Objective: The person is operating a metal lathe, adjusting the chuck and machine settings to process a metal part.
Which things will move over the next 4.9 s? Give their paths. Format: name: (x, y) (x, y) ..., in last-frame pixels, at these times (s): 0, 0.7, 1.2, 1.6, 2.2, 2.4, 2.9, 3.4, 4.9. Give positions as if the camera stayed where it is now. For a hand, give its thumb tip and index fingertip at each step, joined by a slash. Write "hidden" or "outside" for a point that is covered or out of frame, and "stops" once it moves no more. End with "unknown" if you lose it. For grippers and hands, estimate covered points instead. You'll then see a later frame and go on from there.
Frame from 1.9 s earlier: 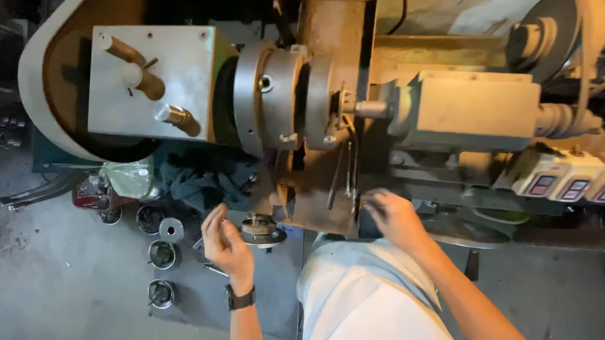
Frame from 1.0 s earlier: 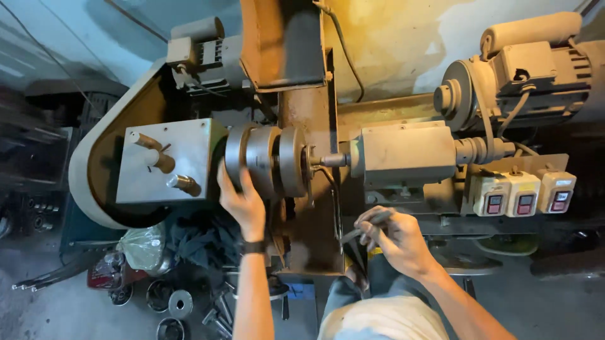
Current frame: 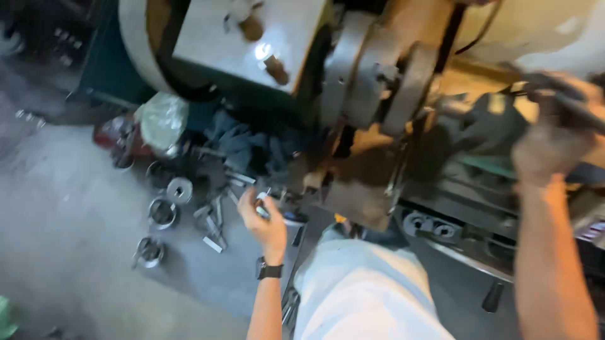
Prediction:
round metal lathe chuck: (362, 74) (362, 74) (362, 74) (345, 73) (368, 74) (368, 74) (368, 74) (337, 73) (350, 74)
T-handle chuck key: (565, 98) (343, 217) (361, 209) (372, 202) (357, 206) (351, 204) (353, 205) (357, 206) (341, 207)
small metal handwheel: (286, 213) (285, 212) (315, 213) stops
left hand: (267, 199)/(253, 189) (267, 207)/(271, 206) (258, 190)/(252, 179) (343, 17)/(323, 30) (297, 185)/(290, 170) (284, 210)/(254, 209) (246, 189)/(238, 180) (342, 20)/(319, 35) (357, 18)/(341, 9)
right hand: (540, 90)/(552, 80) (332, 221)/(335, 229) (351, 218)/(347, 208) (363, 206)/(358, 209) (347, 210)/(346, 210) (345, 210)/(341, 209) (342, 206)/(343, 219) (350, 211)/(346, 212) (338, 216)/(332, 211)

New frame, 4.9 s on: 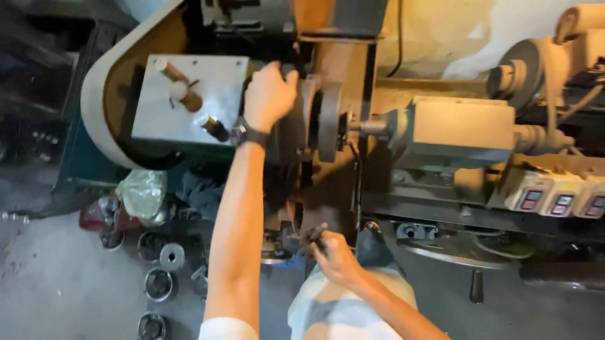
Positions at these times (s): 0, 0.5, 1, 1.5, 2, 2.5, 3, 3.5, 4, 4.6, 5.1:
round metal lathe chuck: (294, 120) (287, 123) (292, 130) (296, 122) (295, 124) (285, 129) (285, 129) (289, 129) (284, 124) (293, 122) (294, 124)
T-handle chuck key: (313, 238) (342, 223) (393, 155) (346, 67) (379, 139) (318, 236) (316, 238) (317, 237) (319, 230) (327, 228) (353, 221)
left hand: (292, 75)/(279, 69) (284, 175)/(264, 157) (285, 87)/(275, 96) (287, 83)/(276, 96) (288, 82)/(273, 88) (278, 224)/(269, 211) (242, 254)/(235, 248) (289, 82)/(274, 76) (282, 180)/(263, 166) (284, 117)/(265, 98) (287, 105)/(274, 89)
right hand: (313, 247)/(306, 243) (335, 227)/(330, 227) (390, 145)/(374, 155) (341, 69)/(345, 85) (371, 134)/(364, 150) (315, 246)/(312, 246) (305, 242)/(315, 257) (308, 242)/(320, 258) (318, 238)/(314, 238) (320, 234)/(320, 237) (351, 227)/(343, 223)

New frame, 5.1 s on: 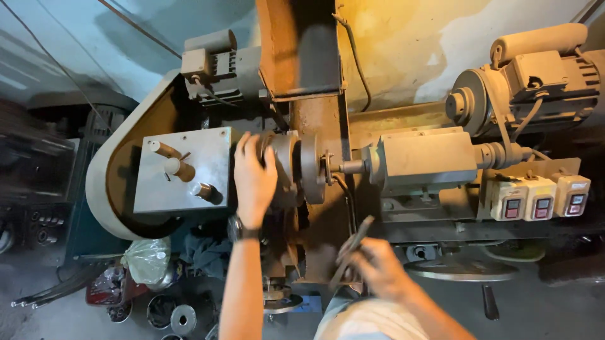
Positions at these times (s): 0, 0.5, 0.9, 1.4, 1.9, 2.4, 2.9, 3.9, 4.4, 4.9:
round metal lathe chuck: (280, 168) (281, 169) (281, 168) (274, 165) (281, 164) (288, 159) (288, 159) (274, 166) (285, 158) (285, 158)
T-handle chuck key: (351, 251) (324, 98) (345, 89) (316, 255) (320, 263) (323, 265) (321, 272) (320, 265) (311, 266) (318, 264)
small metal handwheel: (282, 303) (282, 303) (282, 303) (282, 303) (282, 303) (282, 303) (282, 303) (282, 303) (274, 292) (282, 292)
left hand: (271, 151)/(257, 138) (268, 131)/(259, 141) (275, 129)/(259, 141) (274, 191)/(251, 183) (277, 130)/(256, 123) (252, 272)/(245, 264) (240, 290)/(233, 290) (280, 217)/(261, 203) (269, 284)/(253, 296) (259, 292)/(260, 303)
right hand: (350, 258)/(342, 256) (319, 98)/(324, 111) (339, 86)/(337, 100) (313, 263)/(311, 265) (318, 271)/(318, 272) (313, 273)/(323, 285) (311, 277)/(324, 292) (318, 274)/(317, 278) (301, 272)/(313, 284) (307, 269)/(321, 282)

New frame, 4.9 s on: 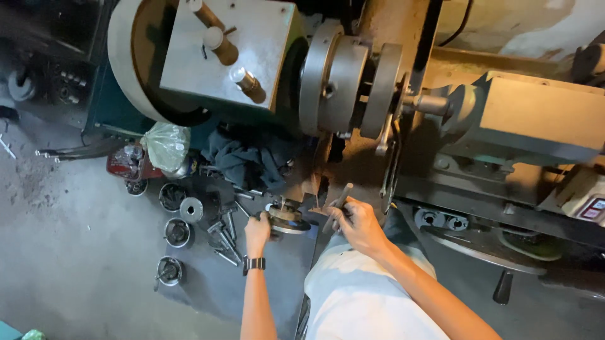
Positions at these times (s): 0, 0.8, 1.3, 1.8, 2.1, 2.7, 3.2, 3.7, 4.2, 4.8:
T-handle chuck key: (337, 207) (348, 200) (341, 208) (340, 206) (329, 208) (330, 204) (344, 208) (351, 209) (405, 182) (425, 5)
small metal handwheel: (286, 221) (308, 236) (308, 236) (308, 236) (308, 236) (287, 221) (297, 226) stops
left hand: (264, 215)/(262, 224) (328, 32)/(310, 29) (300, 134)/(285, 121) (322, 127)/(308, 106) (254, 210)/(241, 208) (265, 215)/(264, 222) (331, 48)/(323, 35) (319, 108)/(299, 85) (330, 73)/(317, 49) (334, 38)/(315, 46)
right hand: (325, 209)/(335, 226) (344, 210)/(341, 209) (336, 214)/(334, 217) (330, 217)/(335, 227) (316, 212)/(326, 230) (318, 208)/(330, 227) (339, 217)/(335, 217) (350, 215)/(345, 217) (396, 188)/(391, 181) (416, 5)/(416, 28)

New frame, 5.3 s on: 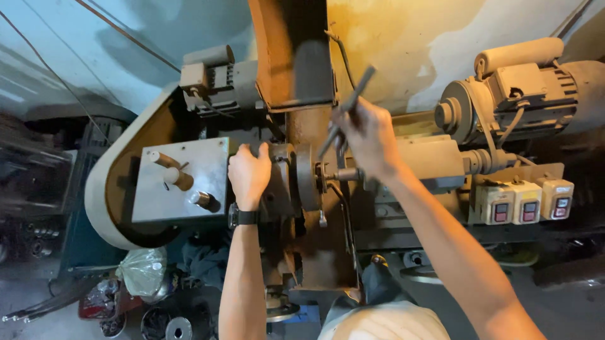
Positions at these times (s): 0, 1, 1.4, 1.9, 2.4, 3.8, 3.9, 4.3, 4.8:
T-handle chuck key: (346, 111) (313, 273) (312, 275) (310, 281) (311, 278) (334, 271) (353, 263) (345, 118) (319, 109)
small metal handwheel: (281, 312) (281, 312) (281, 312) (272, 303) (282, 307) stops
left hand: (263, 145)/(251, 150) (264, 159)/(248, 154) (248, 302)/(245, 290) (269, 301)/(257, 311) (242, 290)/(239, 296) (266, 171)/(247, 157) (263, 193)/(243, 174) (273, 139)/(249, 136) (266, 147)/(253, 149)
right hand: (334, 108)/(335, 122) (305, 283)/(320, 291) (303, 285)/(318, 294) (300, 289)/(314, 298) (300, 287)/(318, 292) (333, 280)/(330, 280) (349, 274)/(343, 270) (342, 110)/(340, 121) (317, 112)/(320, 125)

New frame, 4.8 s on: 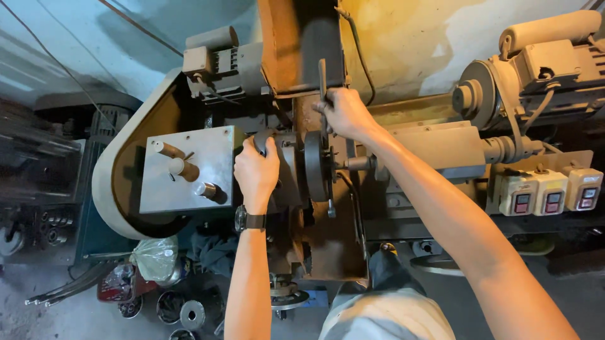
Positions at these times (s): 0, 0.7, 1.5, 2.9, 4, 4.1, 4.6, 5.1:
round metal lathe chuck: (283, 170) (281, 161) (273, 171) (269, 172) (281, 167) (279, 165) stops
T-handle chuck key: (323, 99) (320, 236) (320, 261) (313, 261) (317, 264) (317, 262) (321, 265) (313, 266)
left hand: (268, 140)/(255, 142) (275, 172)/(253, 160) (268, 175)/(246, 163) (269, 224)/(260, 213) (268, 139)/(258, 131) (270, 130)/(249, 123) (268, 263)/(257, 254) (272, 290)/(256, 295)
right hand: (322, 103)/(324, 116) (314, 242)/(327, 248) (312, 266)/(322, 276) (308, 268)/(313, 273) (315, 272)/(312, 273) (314, 270)/(313, 271) (316, 272)/(321, 279) (301, 274)/(317, 284)

